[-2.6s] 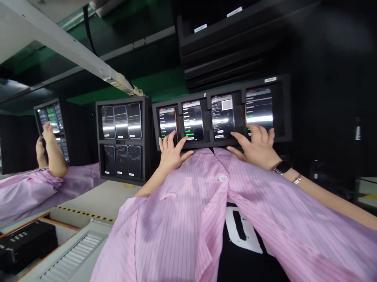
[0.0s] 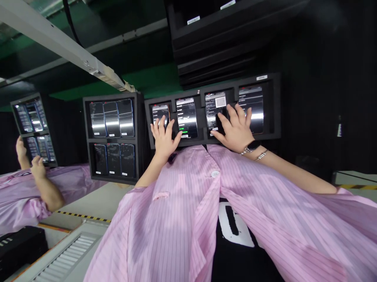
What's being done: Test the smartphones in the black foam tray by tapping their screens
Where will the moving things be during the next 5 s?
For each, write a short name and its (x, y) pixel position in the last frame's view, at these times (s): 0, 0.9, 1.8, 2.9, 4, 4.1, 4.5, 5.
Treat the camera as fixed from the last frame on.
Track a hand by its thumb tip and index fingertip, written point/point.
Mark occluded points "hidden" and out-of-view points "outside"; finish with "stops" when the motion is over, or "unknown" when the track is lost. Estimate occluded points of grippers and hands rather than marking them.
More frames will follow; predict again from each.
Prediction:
left hand: (182, 132)/(173, 121) (182, 133)/(174, 121) (182, 133)/(175, 123) (211, 137)/(214, 129) (209, 137)/(211, 127) (209, 136)/(210, 124) (177, 132)/(171, 120) (176, 137)/(172, 127)
right hand: (211, 131)/(217, 113) (209, 133)/(212, 116) (229, 127)/(235, 108) (228, 135)/(226, 127) (225, 134)/(228, 121) (223, 131)/(226, 116) (210, 122)/(214, 106) (222, 136)/(224, 124)

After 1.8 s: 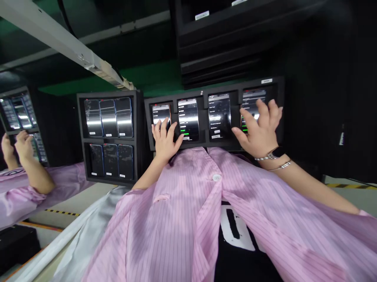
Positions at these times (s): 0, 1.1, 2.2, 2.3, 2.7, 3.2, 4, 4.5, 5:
left hand: (182, 135)/(175, 124) (212, 139)/(215, 131) (210, 139)/(212, 129) (209, 138)/(211, 126) (178, 133)/(172, 121) (176, 138)/(171, 128) (197, 143)/(188, 125) unknown
right hand: (231, 129)/(237, 111) (228, 138)/(226, 129) (226, 136)/(229, 123) (224, 133)/(228, 119) (212, 124)/(216, 108) (223, 138)/(226, 126) (218, 135)/(219, 114) (187, 153)/(180, 147) (203, 160)/(196, 156)

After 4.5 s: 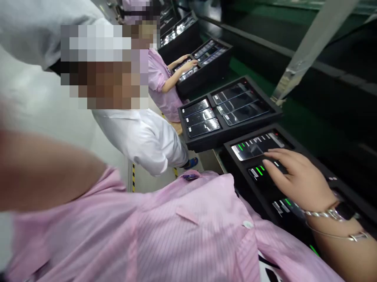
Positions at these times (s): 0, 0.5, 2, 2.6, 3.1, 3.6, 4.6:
right hand: (266, 162)/(263, 155) (255, 184)/(253, 176) (148, 143)/(138, 132) (166, 136)/(164, 129) (169, 130)/(172, 128) (218, 149)/(221, 148) (286, 204)/(294, 207)

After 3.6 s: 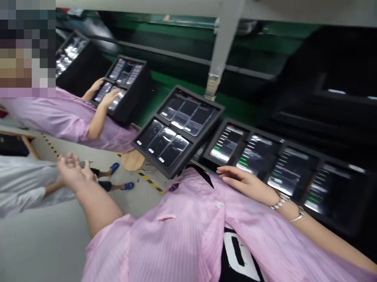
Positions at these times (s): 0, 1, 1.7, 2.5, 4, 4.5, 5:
left hand: (71, 156)/(74, 139) (242, 167)/(245, 154) (252, 161)/(251, 144) (252, 159)/(247, 146) (261, 170)/(258, 157) (226, 175)/(240, 163) (248, 166)/(246, 153)
right hand: (222, 178)/(216, 170) (290, 184)/(290, 179) (282, 177)/(289, 165) (280, 176)/(285, 168) unknown

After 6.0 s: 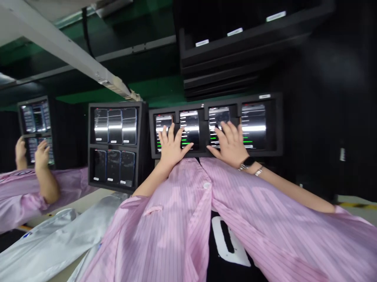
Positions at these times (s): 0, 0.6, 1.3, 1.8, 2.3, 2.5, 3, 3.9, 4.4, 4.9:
blue pen: hidden hidden hidden hidden hidden hidden hidden hidden outside (250, 152)
blue pen cap: hidden hidden hidden hidden hidden hidden hidden outside outside (218, 149)
left hand: (193, 144)/(184, 129) (171, 143)/(158, 132) (198, 149)/(194, 136) (197, 147)/(193, 136) (197, 147)/(195, 137) (197, 147)/(197, 136) (179, 147)/(172, 136) (167, 144)/(157, 134) (165, 143)/(154, 133) (197, 154)/(192, 135)
right hand: (208, 147)/(214, 129) (241, 146)/(258, 126) (222, 150)/(230, 132) (223, 148)/(230, 132) (223, 149)/(228, 133) (230, 148)/(236, 134) (253, 150)/(260, 137) (237, 98)/(241, 77) outside (229, 147)/(226, 152)

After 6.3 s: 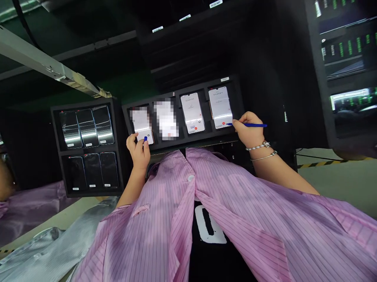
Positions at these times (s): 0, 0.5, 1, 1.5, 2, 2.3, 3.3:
blue pen: (249, 125) (189, 138) (178, 141) (152, 147) (165, 149) (182, 152) hidden
blue pen cap: (145, 139) (144, 140) (142, 143) (136, 144) (148, 152) (156, 159) outside
left hand: (146, 142)/(147, 142) (146, 144)/(147, 143) (143, 146)/(147, 143) (139, 146)/(143, 142) (157, 151)/(159, 146) (165, 159)/(167, 154) (151, 104)/(143, 82)
right hand: (233, 121)/(240, 124) (183, 136)/(190, 137) (171, 139)/(177, 139) (151, 145)/(155, 144) (162, 142)/(175, 142) (169, 147)/(170, 152) (212, 118)/(217, 102)

